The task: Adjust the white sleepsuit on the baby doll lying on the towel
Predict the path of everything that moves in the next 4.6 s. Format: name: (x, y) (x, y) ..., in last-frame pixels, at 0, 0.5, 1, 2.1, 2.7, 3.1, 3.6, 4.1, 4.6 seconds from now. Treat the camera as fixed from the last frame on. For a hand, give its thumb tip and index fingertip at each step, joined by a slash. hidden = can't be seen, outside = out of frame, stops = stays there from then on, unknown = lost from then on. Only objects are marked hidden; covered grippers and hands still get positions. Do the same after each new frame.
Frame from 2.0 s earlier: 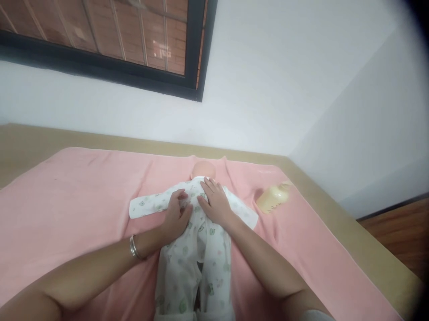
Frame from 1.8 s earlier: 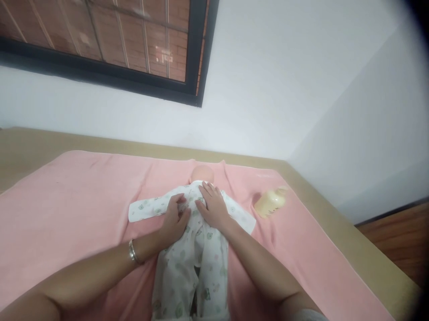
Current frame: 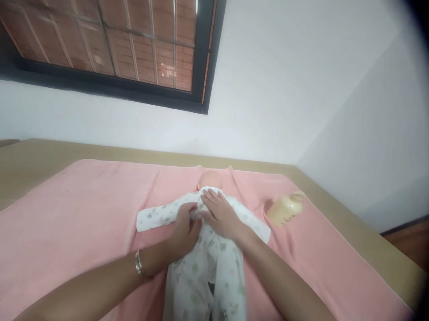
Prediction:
white patterned baby sleepsuit: (206, 246) (207, 247) (207, 248) (208, 249) (207, 234) (207, 229) stops
left hand: (198, 219)/(196, 206) (199, 219)/(197, 207) (199, 219)/(197, 207) (199, 218)/(198, 207) (202, 190)/(199, 197) (203, 190)/(202, 199) stops
right hand: (203, 215)/(203, 198) (207, 209)/(211, 193) (206, 217)/(213, 196) (206, 213)/(200, 201) (217, 194)/(221, 200) (216, 189)/(219, 199) stops

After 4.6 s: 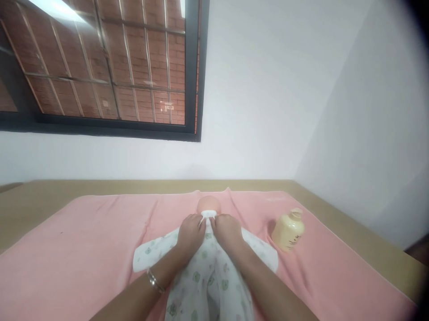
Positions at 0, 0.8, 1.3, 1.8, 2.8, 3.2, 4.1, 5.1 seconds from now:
white patterned baby sleepsuit: (209, 261) (210, 266) (210, 266) (210, 269) (211, 268) (210, 268) (209, 267) (211, 270)
right hand: (213, 217)/(217, 224) (214, 217)/(219, 226) (212, 220)/(216, 228) (212, 220)/(216, 227) (213, 219)/(218, 227) (213, 219)/(219, 227) (215, 217)/(219, 225) (218, 217)/(224, 231)

